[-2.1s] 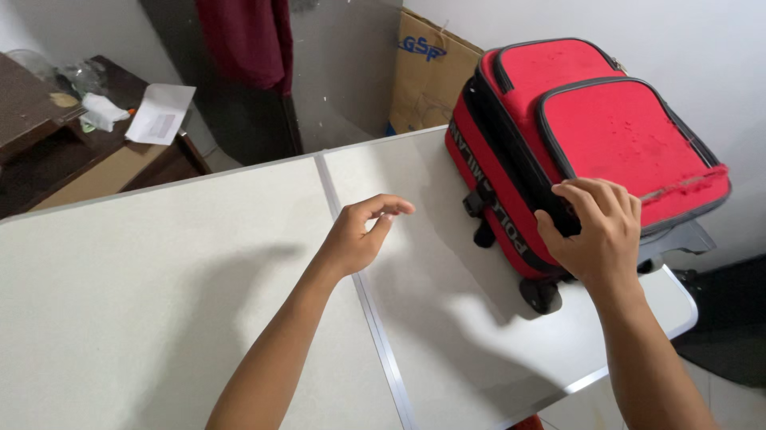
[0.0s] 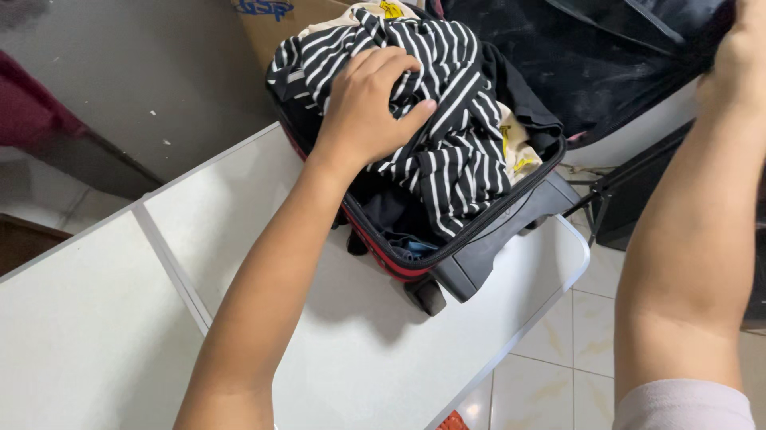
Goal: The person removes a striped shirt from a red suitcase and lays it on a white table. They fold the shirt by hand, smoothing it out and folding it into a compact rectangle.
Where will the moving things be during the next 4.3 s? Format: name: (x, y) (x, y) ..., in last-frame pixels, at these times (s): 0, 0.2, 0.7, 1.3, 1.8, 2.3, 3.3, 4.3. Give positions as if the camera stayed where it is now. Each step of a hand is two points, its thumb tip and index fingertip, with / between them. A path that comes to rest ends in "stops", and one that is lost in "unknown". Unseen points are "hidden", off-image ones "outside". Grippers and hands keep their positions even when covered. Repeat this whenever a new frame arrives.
red wheeled suitcase: (425, 161) (404, 161) (404, 163) (399, 185) stops
black and white striped shirt: (413, 113) (413, 113) (413, 113) (413, 113) (370, 132) (269, 158) outside (67, 386)
left hand: (429, 104)/(416, 69) (415, 129)/(406, 77) (404, 136)/(401, 84) (366, 99)/(362, 67) (288, 88)/(290, 80) (102, 133)/(11, 135) outside outside
right hand: outside (637, 77)/(701, 38) (530, 155)/(522, 169) (496, 87)/(512, 83) (436, 109)/(453, 105) (484, 34)/(461, 32) (159, 119)/(122, 28) (262, 395)/(239, 377)

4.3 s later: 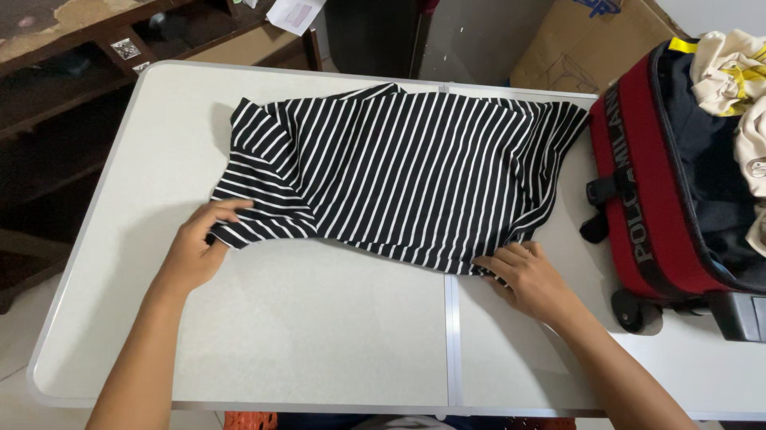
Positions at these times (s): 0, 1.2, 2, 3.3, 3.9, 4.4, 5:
black and white striped shirt: (401, 177) (397, 26) (386, 261) (368, 220) (377, 232) (383, 232) (380, 215)
left hand: (235, 230)/(236, 221) (135, 74)/(125, 27) (175, 384)/(184, 340) (174, 88)/(191, 72) (265, 138)/(244, 132) (285, 129)/(261, 121) (272, 62)/(248, 19)
right hand: (485, 288)/(475, 262) (633, 134)/(630, 92) (534, 368)/(527, 338) (485, 164)/(492, 135) stops

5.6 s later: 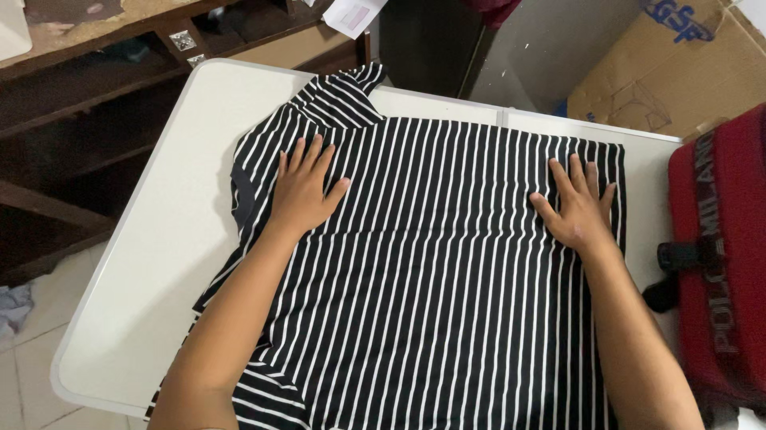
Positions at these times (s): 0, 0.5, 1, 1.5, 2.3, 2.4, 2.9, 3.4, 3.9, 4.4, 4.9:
black and white striped shirt: (421, 263) (422, 291) (419, 287) (421, 284) (420, 287) (415, 290) (415, 290) (410, 305) (410, 274) (423, 284) (423, 284)
left hand: (347, 181)/(330, 147) (339, 200)/(322, 182) (356, 125)/(332, 94) (342, 40)/(329, 27) (341, 132)/(320, 110) (333, 146)/(314, 120) (331, 179)/(308, 145) (354, 211)/(333, 163) (356, 163)/(332, 120) (399, 162)/(391, 136) (375, 179)/(356, 140)
right hand: (531, 199)/(554, 162) (538, 243)/(563, 204) (525, 203)/(551, 170) (526, 203)/(546, 173) (529, 196)/(548, 164) (526, 192)/(546, 159) (527, 193)/(553, 154) (522, 231)/(543, 189) (523, 180)/(546, 141) (481, 177)/(498, 142) (504, 181)/(525, 144)

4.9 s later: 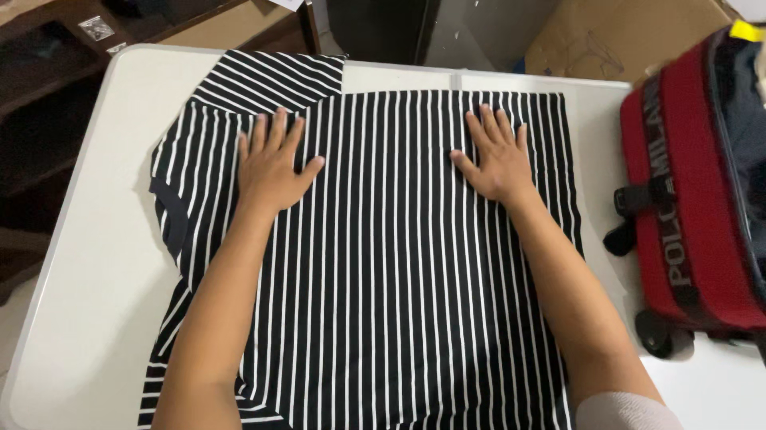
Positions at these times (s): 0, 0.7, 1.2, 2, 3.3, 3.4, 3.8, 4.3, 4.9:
left hand: (322, 160)/(299, 121) (289, 162)/(262, 124) (290, 163)/(264, 126) (290, 161)/(263, 122) (360, 162)/(338, 121) (335, 159)/(310, 122) (246, 159)/(205, 128) (243, 155)/(201, 125) (250, 154)/(217, 117)
right hand: (452, 152)/(470, 114) (360, 174)/(372, 129) (477, 149)/(499, 112) (363, 180)/(369, 136) (481, 157)/(500, 122) (481, 157)/(500, 121) (491, 155)/(514, 122) (347, 181)/(353, 134) (542, 137)/(563, 110)

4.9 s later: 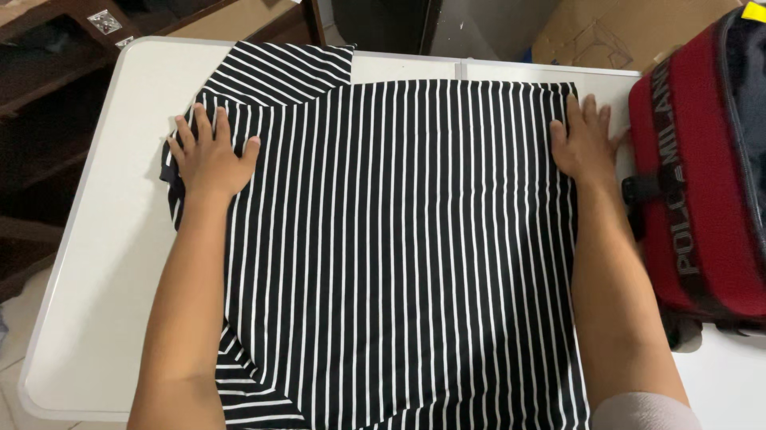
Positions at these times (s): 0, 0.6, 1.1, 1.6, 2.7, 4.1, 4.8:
black and white striped shirt: (377, 245) (377, 245) (377, 245) (360, 246) (372, 254) (379, 237) (379, 237)
left hand: (256, 141)/(223, 105) (341, 87)/(339, 69) (320, 99)/(304, 68) (287, 150)/(261, 113) (286, 162)/(256, 127) (276, 160)/(224, 131) (275, 161)/(223, 130)
right hand: (549, 120)/(571, 92) (425, 142)/(434, 104) (501, 133)/(522, 100) (405, 129)/(406, 86) (490, 178)/(510, 142) (278, 74)/(268, 42) (298, 106)/(295, 70)

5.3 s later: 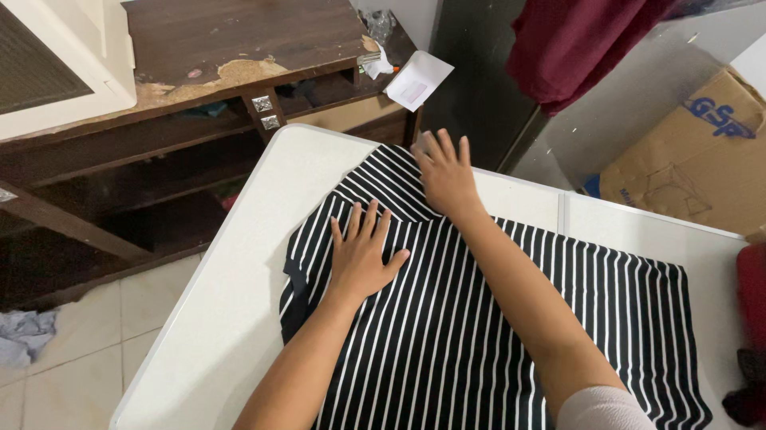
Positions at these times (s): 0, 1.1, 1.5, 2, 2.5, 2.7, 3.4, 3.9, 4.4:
left hand: (408, 253)/(386, 210) (409, 249)/(360, 205) (407, 248)/(364, 204) (407, 245)/(365, 202) (404, 244)/(364, 201) (403, 242)/(363, 199) (460, 291)/(448, 242) (403, 286)/(383, 240) (503, 301)/(504, 256)
right hand: (418, 182)/(414, 147) (383, 185)/(378, 154) (412, 198)/(407, 166) (438, 201)/(439, 166) (477, 255)/(490, 235) (516, 277)/(523, 235) (579, 374)/(592, 325) (633, 374)/(667, 333) (521, 295)/(529, 255)

